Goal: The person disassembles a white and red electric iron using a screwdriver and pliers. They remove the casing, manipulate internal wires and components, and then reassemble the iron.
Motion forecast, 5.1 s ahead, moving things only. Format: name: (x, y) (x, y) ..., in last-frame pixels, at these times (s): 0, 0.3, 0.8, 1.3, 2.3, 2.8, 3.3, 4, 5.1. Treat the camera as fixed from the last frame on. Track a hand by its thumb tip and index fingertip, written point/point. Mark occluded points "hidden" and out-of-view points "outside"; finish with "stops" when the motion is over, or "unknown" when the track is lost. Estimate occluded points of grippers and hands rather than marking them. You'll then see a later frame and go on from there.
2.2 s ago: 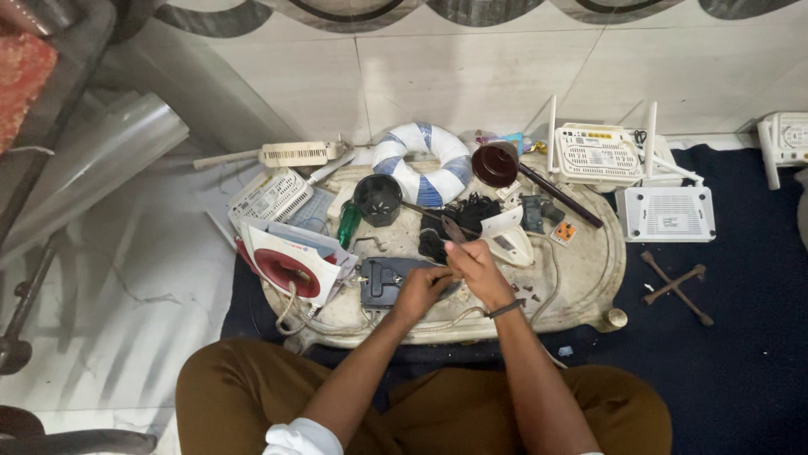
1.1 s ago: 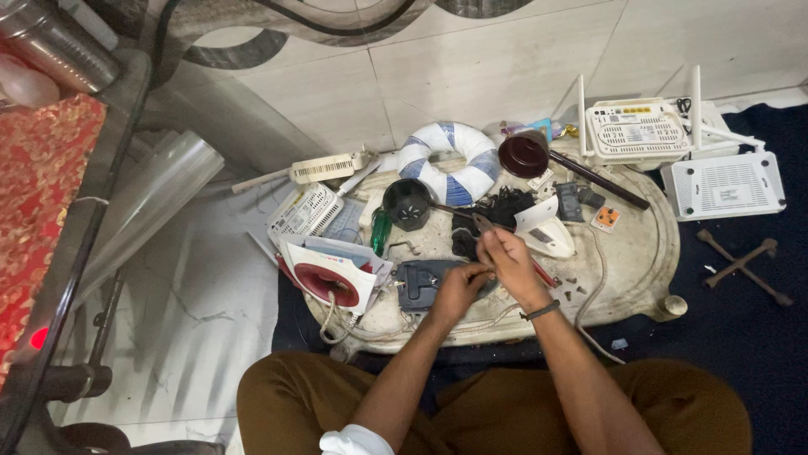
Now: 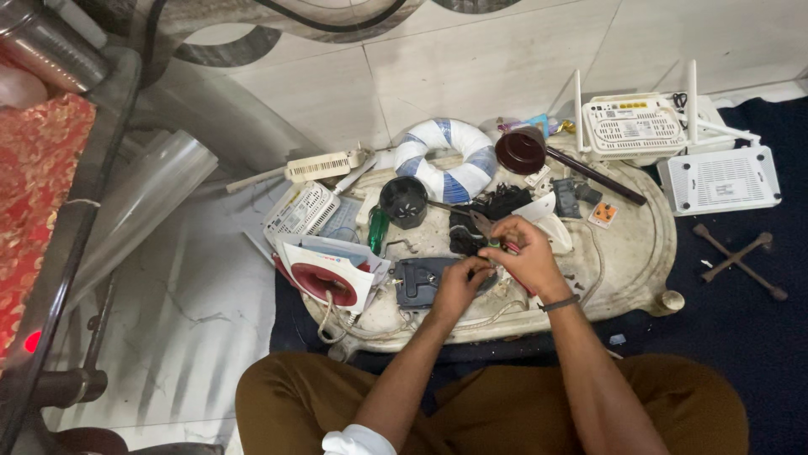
right hand: (484, 253)/(496, 234) (488, 252)/(492, 242) (488, 259)/(482, 242) (494, 257)/(486, 243) (482, 256)/(471, 242) (481, 254)/(493, 243) (482, 265)/(476, 235) (473, 275)/(467, 247) (483, 257)/(485, 234)

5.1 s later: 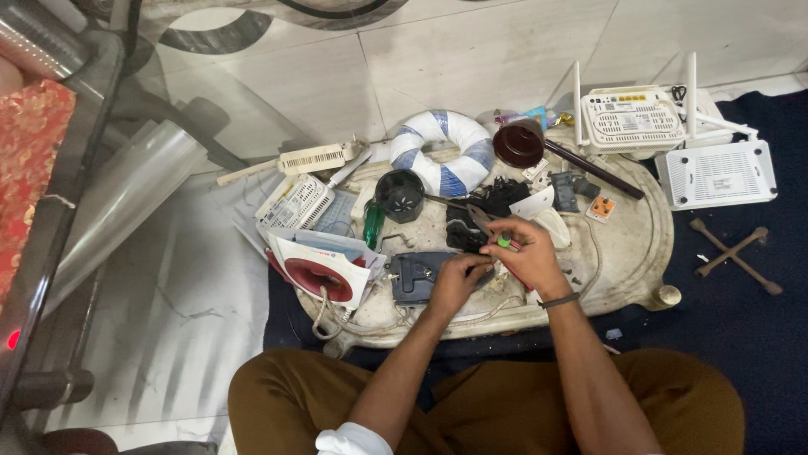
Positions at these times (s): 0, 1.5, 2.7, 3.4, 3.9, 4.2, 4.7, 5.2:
small screwdriver with light green handle: (500, 246) (495, 242) (494, 240) (501, 238) (504, 236) (507, 234) (519, 221) (513, 241)
right hand: (484, 251)/(487, 228) (491, 245)/(490, 217) (500, 236)/(491, 219) (504, 229)/(495, 204) (508, 226)/(498, 205) (513, 223)/(503, 201) (518, 215)/(516, 190) (493, 243)/(499, 238)

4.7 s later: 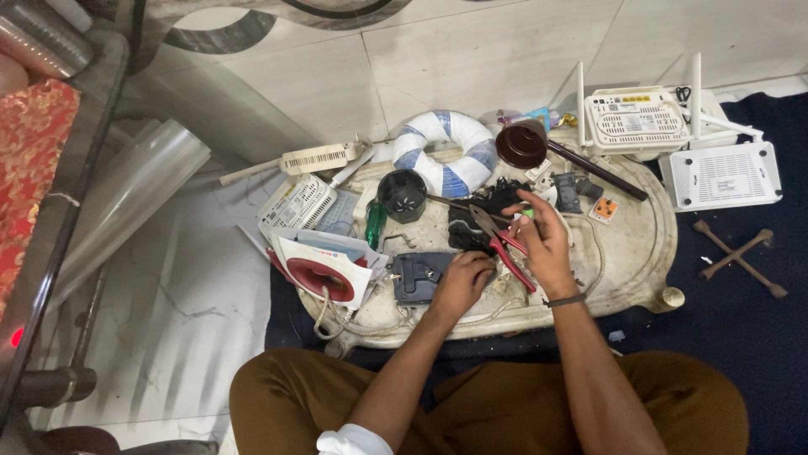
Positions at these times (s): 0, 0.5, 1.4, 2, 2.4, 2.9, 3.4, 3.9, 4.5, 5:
small screwdriver with light green handle: (521, 222) (515, 242) (510, 258) (502, 261) (498, 262) (508, 253) (509, 249) (510, 247) (507, 265) (500, 270)
left hand: (489, 273)/(493, 265) (490, 274)/(491, 267) (495, 276)/(490, 264) (480, 260)/(485, 253) (480, 261)/(485, 254) (482, 263)/(484, 253) (485, 262)/(483, 256) (486, 260)/(480, 256) (475, 264)/(479, 248) (476, 261)/(481, 248)
right hand: (520, 217)/(518, 191) (495, 244)/(501, 239) (499, 270)/(498, 261) (490, 276)/(495, 265) (491, 273)/(495, 262) (491, 261)/(496, 250) (490, 256)/(490, 255) (488, 260)/(488, 254) (500, 282)/(500, 272) (499, 285)/(499, 277)

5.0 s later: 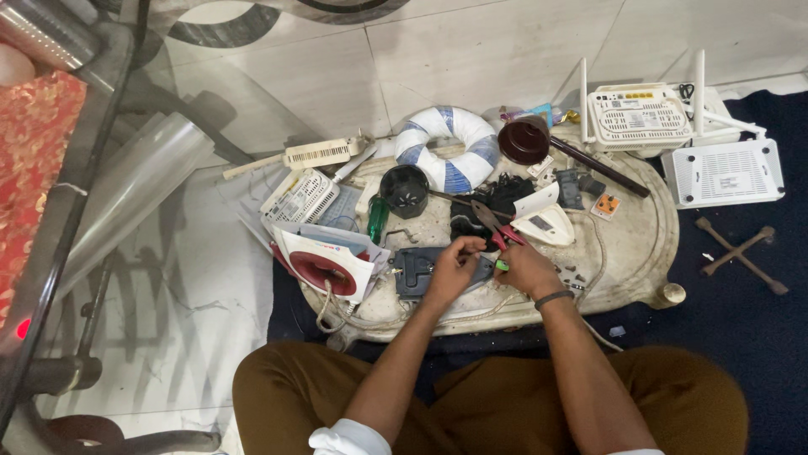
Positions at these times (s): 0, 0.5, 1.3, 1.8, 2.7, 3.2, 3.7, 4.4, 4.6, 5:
small screwdriver with light green handle: (502, 265) (488, 261) (502, 250) (489, 235) (448, 249) (438, 253) (435, 257) (435, 258) (434, 261) (429, 267)
grey iron soleplate assembly: (442, 270) (446, 264) (451, 262) (454, 262) stops
left hand: (478, 257)/(484, 243) (416, 283)/(427, 236) (434, 294)/(436, 239) (434, 279)/(439, 241) (427, 284)/(436, 269) (434, 278)/(437, 270) (434, 279)/(439, 272) (434, 280)/(438, 270) (433, 282)/(437, 273) (428, 279)/(434, 275)
right hand: (501, 281)/(501, 272) (481, 285)/(473, 245) (488, 269)/(482, 238) (474, 237)/(466, 226) (440, 253)/(438, 237) (434, 263)/(429, 240) (432, 266)/(426, 245) (430, 268)/(429, 250) (431, 269)/(429, 251) (421, 280)/(434, 265)

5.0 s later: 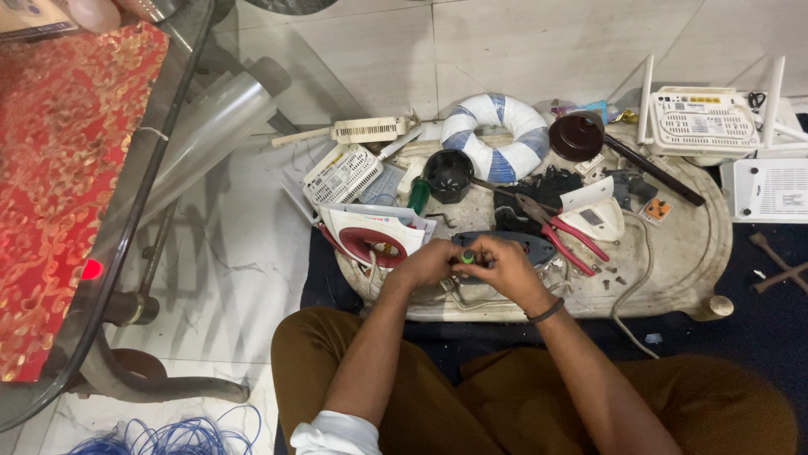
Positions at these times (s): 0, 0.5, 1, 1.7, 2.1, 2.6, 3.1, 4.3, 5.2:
left hand: (463, 271)/(469, 268) (467, 273)/(471, 264) (466, 273)/(465, 253) (460, 260)/(461, 257) (457, 258)/(456, 256) (456, 261)/(455, 252) (456, 258)/(457, 255) (454, 260)/(457, 255) (456, 260)/(460, 248)
right hand: (459, 270)/(472, 256) (466, 260)/(462, 253) (463, 235)/(455, 253) (466, 234)/(467, 261) (463, 236)/(474, 264) (450, 253)/(452, 260) (458, 233)/(469, 261) (462, 240)/(469, 265) (456, 256)/(457, 251)

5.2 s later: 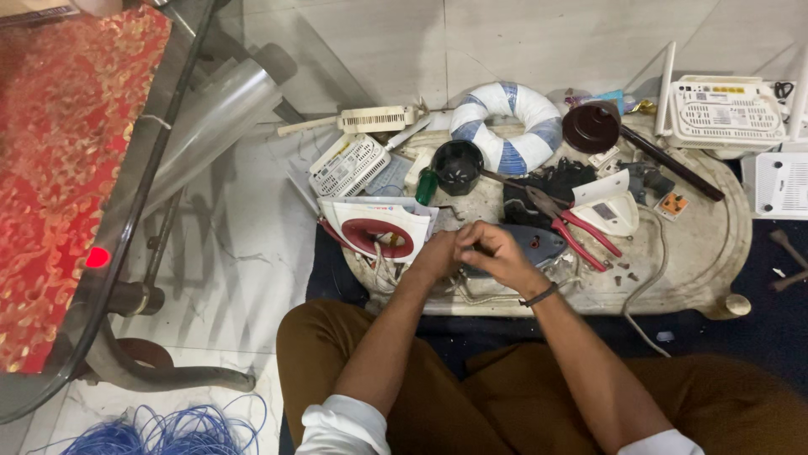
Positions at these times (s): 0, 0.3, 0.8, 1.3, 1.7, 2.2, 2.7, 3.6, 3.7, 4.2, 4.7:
left hand: (462, 256)/(467, 244) (464, 254)/(477, 246) (464, 254)/(468, 245) (470, 257)/(479, 229) (464, 258)/(479, 244) stops
right hand: (463, 252)/(464, 247) (484, 225)/(483, 248) (471, 260)/(477, 259) (472, 266)/(467, 247) (489, 257)/(478, 241) (473, 259)/(472, 244) (483, 256)/(473, 244) (474, 265)/(465, 251) (472, 262)/(461, 249) (473, 271)/(469, 247) (484, 254)/(475, 245)

